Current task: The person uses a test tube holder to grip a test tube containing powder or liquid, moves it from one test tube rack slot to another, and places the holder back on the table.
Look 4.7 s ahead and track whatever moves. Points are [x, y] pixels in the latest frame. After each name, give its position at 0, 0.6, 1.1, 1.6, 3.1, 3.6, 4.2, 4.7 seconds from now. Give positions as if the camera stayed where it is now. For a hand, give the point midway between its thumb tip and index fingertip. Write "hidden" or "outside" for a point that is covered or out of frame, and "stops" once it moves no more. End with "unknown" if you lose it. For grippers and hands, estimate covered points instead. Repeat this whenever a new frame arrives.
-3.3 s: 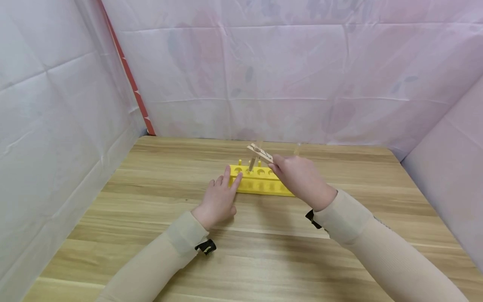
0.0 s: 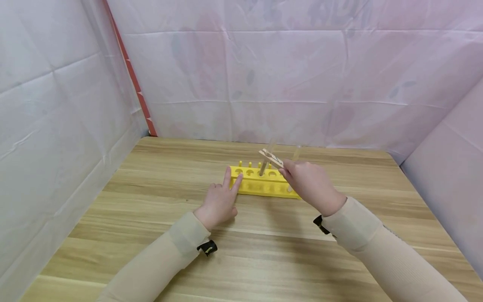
wooden test tube holder: [273, 159] [273, 159] [273, 160] [273, 163] [272, 167] [272, 168] stops
glass test tube with dark powder: [266, 159] [267, 160] [267, 161] [268, 163] [266, 166] stops
right hand: [295, 177] [294, 177] [295, 177] [294, 179] [292, 184] [291, 185] stops

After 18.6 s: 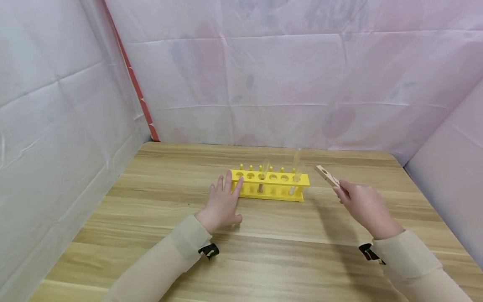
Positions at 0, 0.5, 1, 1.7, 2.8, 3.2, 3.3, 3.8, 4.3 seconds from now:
wooden test tube holder: [329, 177] [329, 180] [329, 184] [329, 189] [331, 195] [331, 197] [331, 199] [331, 201] hidden
right hand: [349, 195] [347, 196] [349, 200] [349, 206] [350, 211] [350, 214] [351, 215] [351, 217] unknown

